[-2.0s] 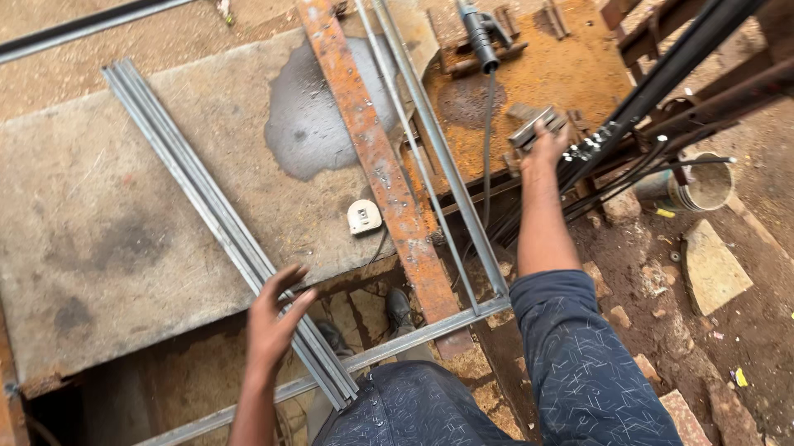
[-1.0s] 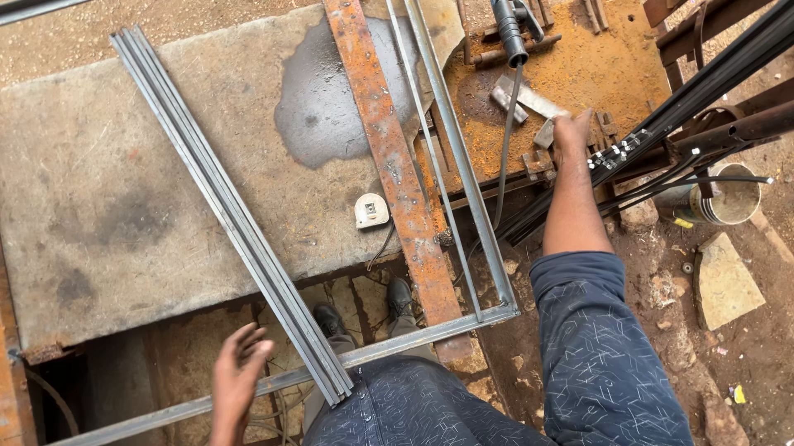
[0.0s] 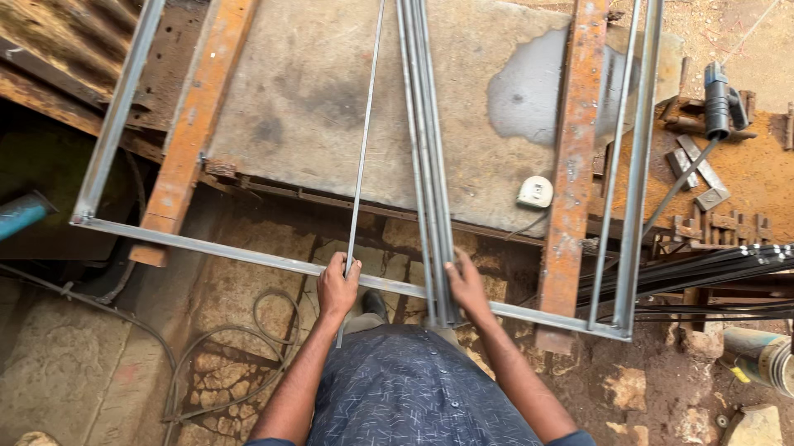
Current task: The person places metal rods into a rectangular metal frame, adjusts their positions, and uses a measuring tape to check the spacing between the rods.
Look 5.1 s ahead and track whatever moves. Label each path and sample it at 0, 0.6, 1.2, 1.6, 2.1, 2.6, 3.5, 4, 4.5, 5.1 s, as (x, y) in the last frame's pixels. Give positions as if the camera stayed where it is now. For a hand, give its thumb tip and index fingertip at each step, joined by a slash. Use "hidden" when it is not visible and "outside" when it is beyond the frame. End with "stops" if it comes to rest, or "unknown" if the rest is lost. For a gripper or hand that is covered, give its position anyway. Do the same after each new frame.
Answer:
bundle of silver metal rods: (426, 155) (426, 155) (426, 155) (426, 155) (426, 155) (426, 155) (422, 177) (393, 160) hidden hidden
thin metal rod: (363, 155) (290, 112) (293, 108) (298, 109) (294, 107) (300, 97) (255, 121) stops
thin metal rod: hidden hidden hidden (421, 147) (453, 132) (464, 127) (458, 134) stops
thin metal rod: hidden hidden hidden hidden hidden hidden hidden (348, 159) (314, 150) (297, 141)
thin metal rod: hidden hidden hidden hidden hidden hidden hidden (380, 161) (407, 161) (428, 135)
left hand: (359, 260)/(351, 260) (330, 193)/(323, 194) (332, 197)/(324, 198) (332, 202)/(324, 201) (340, 225)/(313, 197) (338, 226)/(310, 199) (406, 261)/(395, 229) (395, 243)/(385, 241) (359, 217)/(354, 222) (349, 211)/(346, 208)
right hand: (445, 262)/(451, 244) (457, 263)/(456, 254) (461, 264)/(457, 261) (465, 260)/(465, 262) (468, 230)/(461, 236) (475, 232)/(465, 239) (440, 234)/(449, 220) (410, 237)/(410, 231) (446, 223)/(441, 227) (462, 222)/(452, 229)

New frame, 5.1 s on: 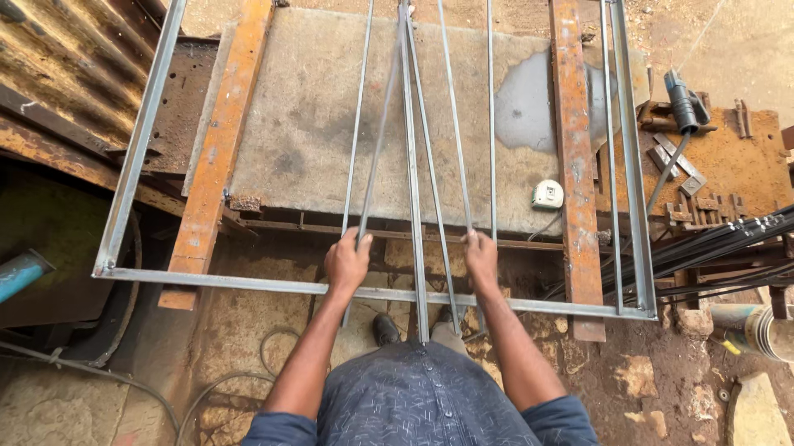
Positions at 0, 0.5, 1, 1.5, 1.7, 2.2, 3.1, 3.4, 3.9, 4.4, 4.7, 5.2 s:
thin metal rod: (375, 161) (314, 156) (315, 142) (311, 155) (314, 146) stops
thin metal rod: hidden hidden hidden hidden hidden (418, 178) (376, 161) (340, 154) (291, 151) (288, 148) (280, 146) (280, 146)
thin metal rod: (432, 167) (432, 167) (432, 167) (432, 167) (424, 178) (454, 160) (453, 143) (449, 151) (436, 145) stops
left hand: (369, 234)/(363, 231) (321, 227)/(311, 223) (320, 217)/(310, 214) (315, 225)/(302, 216) (333, 217)/(309, 198) (436, 278)/(414, 250) (366, 237)/(357, 221) (337, 247)/(327, 231) (302, 224)/(292, 211) (291, 222)/(281, 210) (287, 220)/(271, 205) (401, 257)/(387, 244)
right hand: (471, 234)/(463, 242) (470, 223)/(460, 234) (462, 212)/(451, 221) (454, 231)/(460, 215) (438, 273)/(447, 246) (468, 247)/(457, 250) (459, 239)/(449, 247) (451, 231)/(441, 240) (435, 218)/(426, 228) (427, 236)/(438, 214) (408, 267)/(414, 233) (407, 260)/(419, 234)

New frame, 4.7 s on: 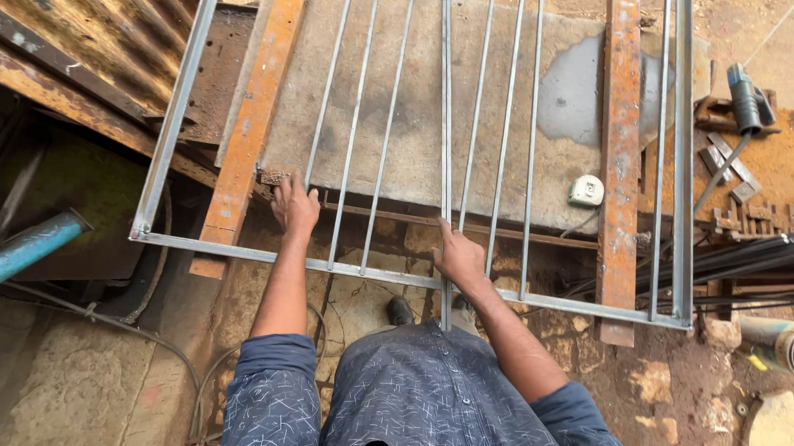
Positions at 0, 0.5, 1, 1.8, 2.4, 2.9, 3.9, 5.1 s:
thin metal rod: hidden (438, 155) (414, 118) (363, 119) (296, 112) (295, 111) (313, 43) (313, 43)
thin metal rod: (447, 155) (444, 155) (452, 139) (447, 133) (438, 127) (440, 127) (451, 88) (451, 88)
left hand: (316, 192)/(301, 176) (427, 240)/(414, 226) (392, 235)/(389, 244) (343, 221)/(337, 224) (287, 212)/(281, 216) (285, 203)/(277, 205) (291, 169)/(265, 156) (603, 240)/(593, 205)
right hand: (432, 251)/(442, 217) (432, 244)/(447, 218) (447, 216)/(435, 216) (444, 206)/(433, 210) (430, 202)/(422, 205) (427, 202)/(425, 201) (516, 222)/(546, 201) (713, 249)/(756, 278)

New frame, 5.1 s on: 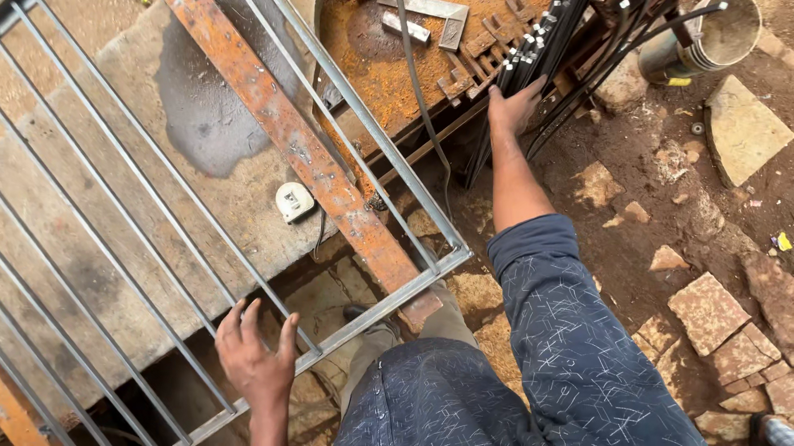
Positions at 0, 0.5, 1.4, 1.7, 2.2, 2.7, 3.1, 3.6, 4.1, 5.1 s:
white tape measure: (295, 202) (295, 202) (295, 202) (295, 202) (295, 202) (295, 202) (295, 202) (295, 202) (295, 202) (265, 204)
bunch of dark metal rods: hidden hidden (502, 98) (504, 102) (503, 112) (503, 165) (550, 186) (468, 196) (336, 189) (280, 140)
left hand: (296, 316)/(255, 302) (296, 317)/(251, 306) (294, 322)/(253, 314) (293, 321)/(251, 312) (291, 320)/(250, 313) (289, 312)/(250, 305) (372, 281)/(348, 250) (529, 282)/(534, 289) (327, 203)/(354, 243) (288, 216)/(287, 188)
right hand: (492, 89)/(550, 79) (492, 98)/(544, 77) (501, 101)/(544, 82) (506, 99)/(535, 91) (504, 99)/(520, 93) (511, 138)/(513, 149) (551, 163)/(553, 169) (353, 129)/(407, 103) (507, 325)/(527, 285) (336, 229)/(332, 210)

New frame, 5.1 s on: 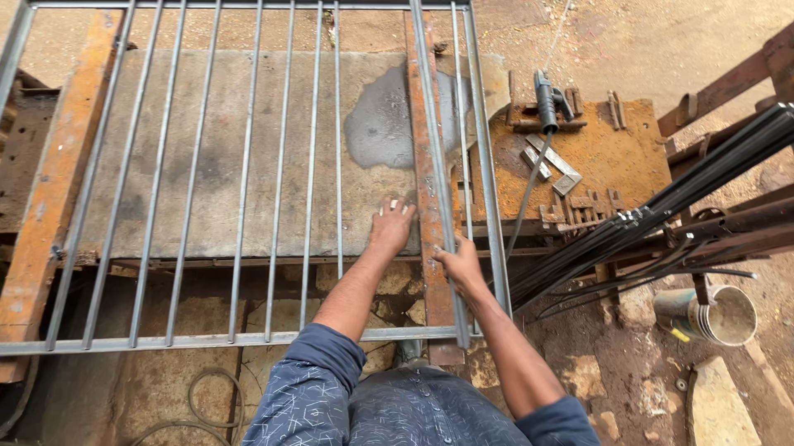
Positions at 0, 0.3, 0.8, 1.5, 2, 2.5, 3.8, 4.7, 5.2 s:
white tape measure: (395, 206) (386, 203) (422, 210) (504, 178) (502, 195) stops
bunch of dark metal rods: (439, 173) (435, 169) (420, 197) (420, 197) (420, 197) (420, 197) (426, 171) (423, 183) (420, 196)
thin metal rod: hidden hidden hidden hidden hidden hidden (372, 176) (363, 190) (364, 188)
thin metal rod: hidden hidden hidden hidden hidden hidden (412, 178) (387, 191) (387, 183)
left hand: (401, 225)/(414, 207) (388, 217)/(389, 193) (433, 222)/(417, 195) (279, 226)/(258, 208) (185, 272)/(164, 258) (238, 284)/(218, 273) (377, 269)/(374, 266) (375, 260)/(364, 243) (420, 280)/(405, 252)
right hand: (436, 255)/(439, 241) (432, 244)/(451, 223) (442, 229)/(453, 213) (506, 185)/(514, 165) (511, 186)/(521, 166) (457, 255)/(462, 227) (450, 279)/(460, 243) (393, 271)/(408, 237) (440, 265)/(442, 245)

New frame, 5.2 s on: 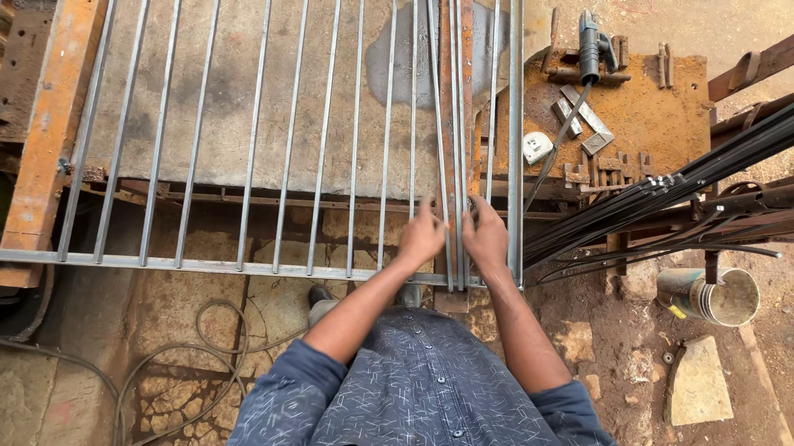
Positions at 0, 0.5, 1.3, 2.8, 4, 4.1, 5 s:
thin metal rod: (122, 125) (122, 125) (122, 125) (122, 125) (122, 125) (143, 153) (198, 159)
thin metal rod: (87, 124) (87, 124) (87, 124) (100, 96) (71, 153) (71, 153) (137, 156)
thin metal rod: (440, 139) (441, 132) (232, 145) (29, 112) (41, 176) stops
left hand: (440, 225)/(427, 196) (442, 213)/(428, 198) (259, 280)/(250, 259) (68, 215)/(61, 201) (112, 246)/(100, 242) (149, 279)/(132, 274) (139, 290)/(147, 285)
right hand: (464, 212)/(469, 192) (455, 238)/(471, 207) (492, 215)/(482, 218) (133, 214)/(139, 177) (112, 198)/(110, 180) (138, 214)/(141, 201) (195, 294)/(212, 272)

